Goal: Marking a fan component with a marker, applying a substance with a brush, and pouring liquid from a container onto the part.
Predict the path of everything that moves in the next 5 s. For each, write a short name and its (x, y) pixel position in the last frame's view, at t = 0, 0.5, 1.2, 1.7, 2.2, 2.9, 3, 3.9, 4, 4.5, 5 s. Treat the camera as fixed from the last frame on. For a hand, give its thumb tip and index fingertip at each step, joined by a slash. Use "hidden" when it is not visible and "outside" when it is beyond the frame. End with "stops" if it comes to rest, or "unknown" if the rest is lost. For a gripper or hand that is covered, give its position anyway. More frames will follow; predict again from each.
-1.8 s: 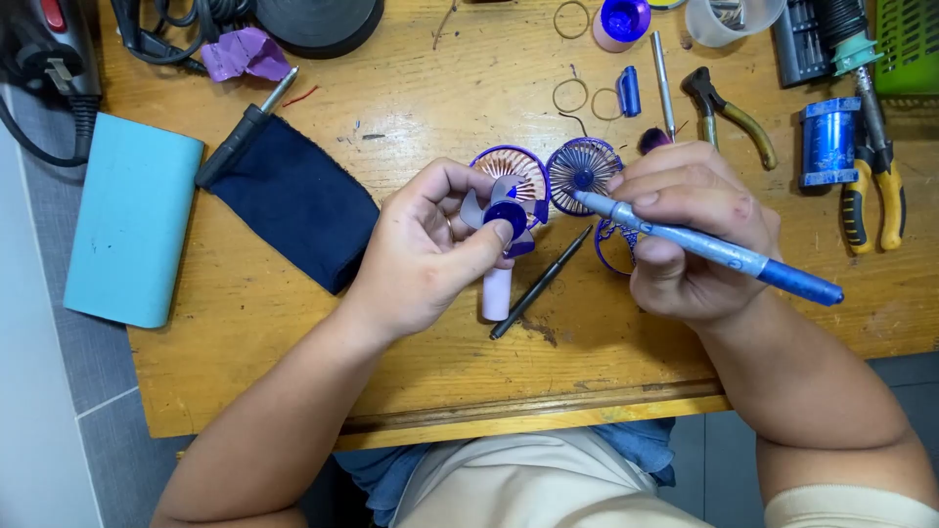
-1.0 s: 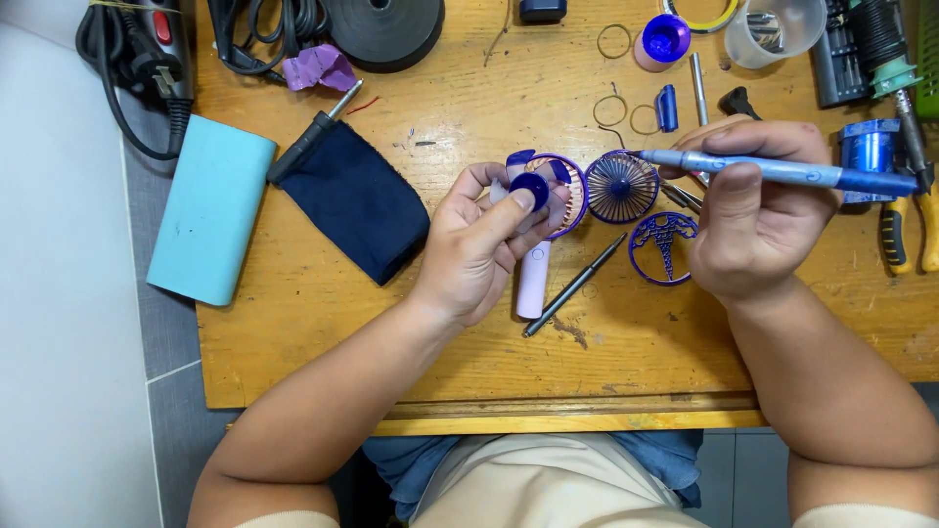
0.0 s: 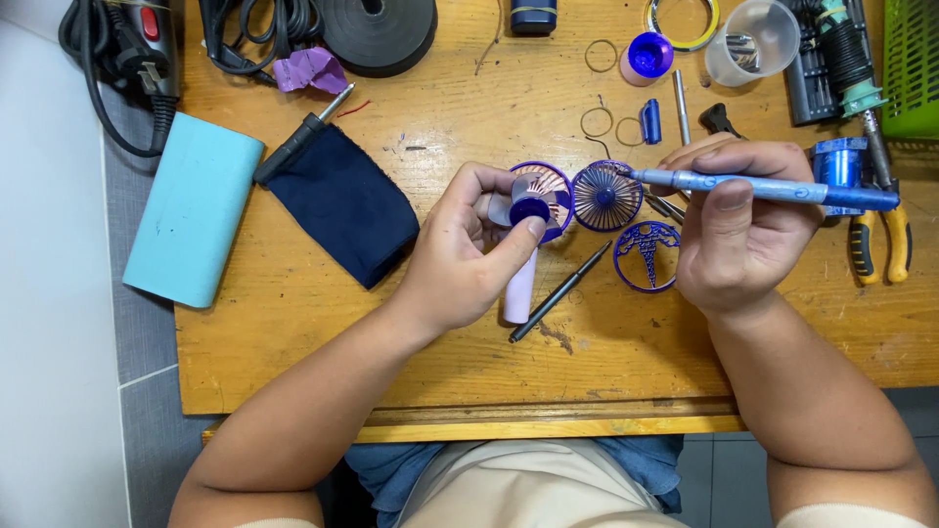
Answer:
blue marker pen: (760, 188) (758, 195) (689, 259) (668, 265) (659, 266) (655, 265) (653, 264) stops
right hand: (734, 181)/(714, 165) (729, 191)/(705, 175) (630, 260)/(632, 231) (605, 262)/(611, 233) (600, 260)/(606, 231) (597, 256)/(607, 226) (598, 257)/(603, 227) (594, 259)/(598, 228) stops

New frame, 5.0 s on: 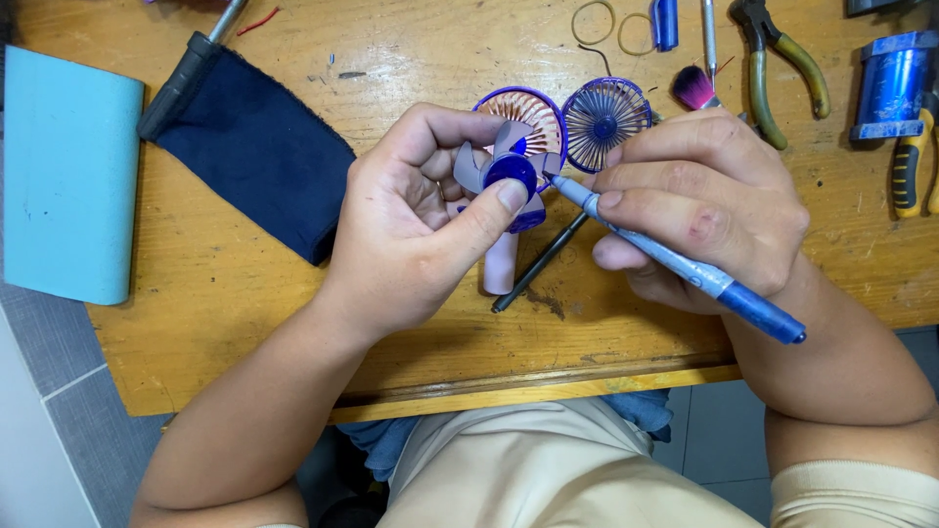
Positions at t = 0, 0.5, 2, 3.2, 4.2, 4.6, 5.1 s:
small fan propeller with blue hub: (511, 177) (508, 176) (510, 177) (536, 180) (568, 160) (536, 179) (509, 176)
blue marker pen: (675, 255) (679, 267) (696, 239) (664, 190) (704, 179) (665, 197) (759, 231)
left hand: (526, 191)/(507, 142) (523, 188)/(504, 138) (517, 191)/(505, 137) (439, 133)/(366, 7) unknown
right hand: (594, 248)/(599, 204) (597, 269)/(599, 218) (625, 246)/(615, 205) (579, 195)/(600, 178) (615, 192)/(670, 169) (580, 202)/(606, 197) (694, 228)/(664, 172)

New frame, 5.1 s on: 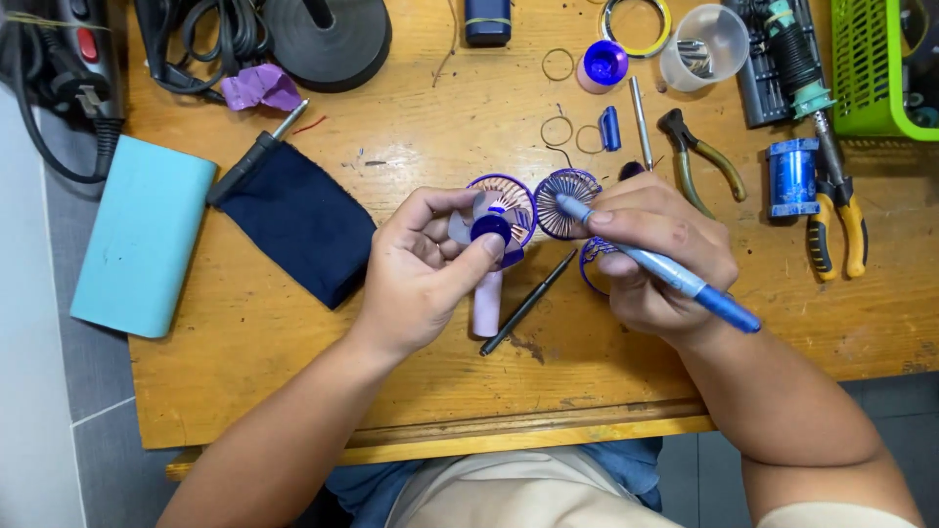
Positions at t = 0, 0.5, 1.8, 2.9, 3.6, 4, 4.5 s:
blue marker pen: (654, 263) (626, 273) (645, 266) (636, 268) (631, 279) (635, 277) (643, 266)
right hand: (610, 260)/(592, 225) (566, 269)/(568, 236) (589, 273)/(582, 240) (581, 277)/(570, 244) (575, 277)/(566, 253) (582, 270)/(573, 246) (590, 268)/(584, 235)

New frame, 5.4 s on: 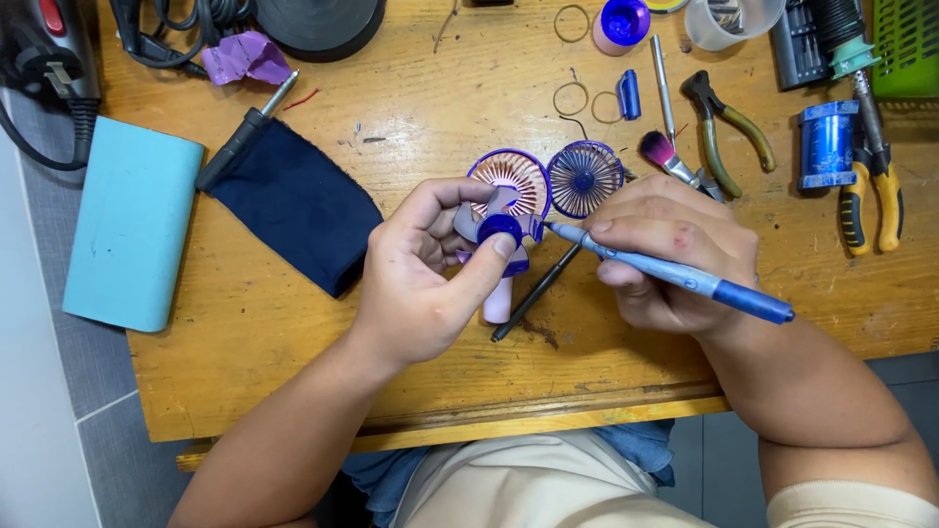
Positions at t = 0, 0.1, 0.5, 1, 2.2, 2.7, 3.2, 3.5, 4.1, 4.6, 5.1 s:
blue marker pen: (666, 270) (663, 274) (662, 275) (657, 279) (660, 281) (656, 280) (652, 285) (655, 290) (651, 285) stops
right hand: (601, 271)/(595, 235) (595, 274)/(589, 239) (598, 275)/(595, 237) (593, 277)/(591, 241) (591, 284)/(585, 246) (587, 278)/(587, 241) (587, 283)/(585, 243) (584, 286)/(584, 246) stops

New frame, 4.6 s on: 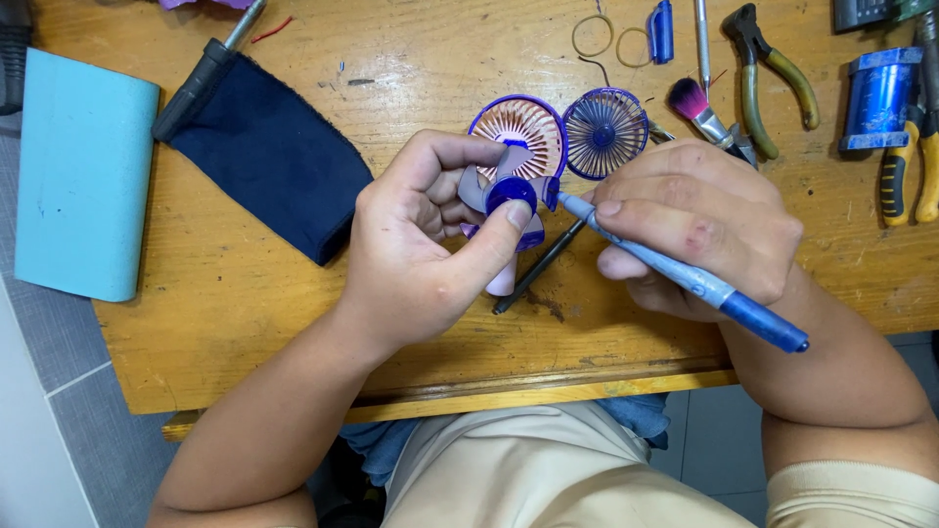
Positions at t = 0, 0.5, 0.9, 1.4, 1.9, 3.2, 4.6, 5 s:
small fan propeller with blue hub: (512, 199) (514, 201) (513, 202) (512, 201) (514, 202) (514, 202) (504, 187) (508, 178)
blue marker pen: (681, 270) (684, 269) (681, 268) (678, 268) (698, 259) (695, 260) (756, 247) (768, 240)
left hand: (522, 212)/(503, 163) (524, 212)/(505, 165) (524, 214)/(505, 165) (526, 212)/(504, 163) (524, 214)/(505, 164) (527, 215)/(507, 163) (515, 197)/(516, 138) (517, 193)/(502, 138)
right hand: (602, 260)/(604, 214) (603, 261)/(604, 214) (607, 263)/(608, 215) (602, 263)/(599, 216) (610, 255)/(607, 211) (608, 257)/(605, 210) (685, 245)/(668, 193) (694, 239)/(678, 186)

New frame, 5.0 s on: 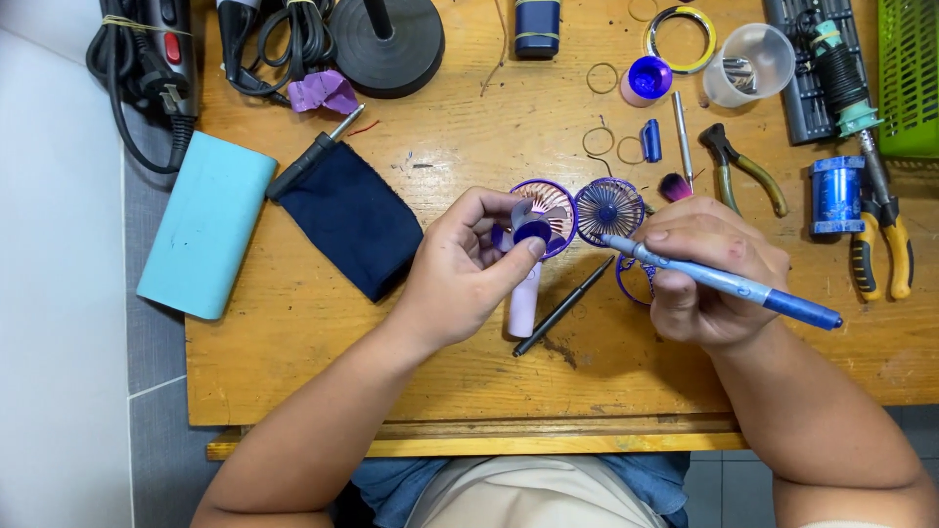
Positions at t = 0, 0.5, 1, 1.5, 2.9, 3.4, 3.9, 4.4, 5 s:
blue marker pen: (719, 279) (685, 276) (673, 286) (661, 286) (656, 292) (665, 288) stops
right hand: (665, 276)/(655, 242) (633, 269)/(624, 242) (619, 280)/(615, 250) (607, 282)/(608, 249) (601, 284)/(599, 253) (612, 277)/(611, 249) (603, 283)/(600, 253) (607, 280)/(607, 248) (608, 280)/(606, 248)

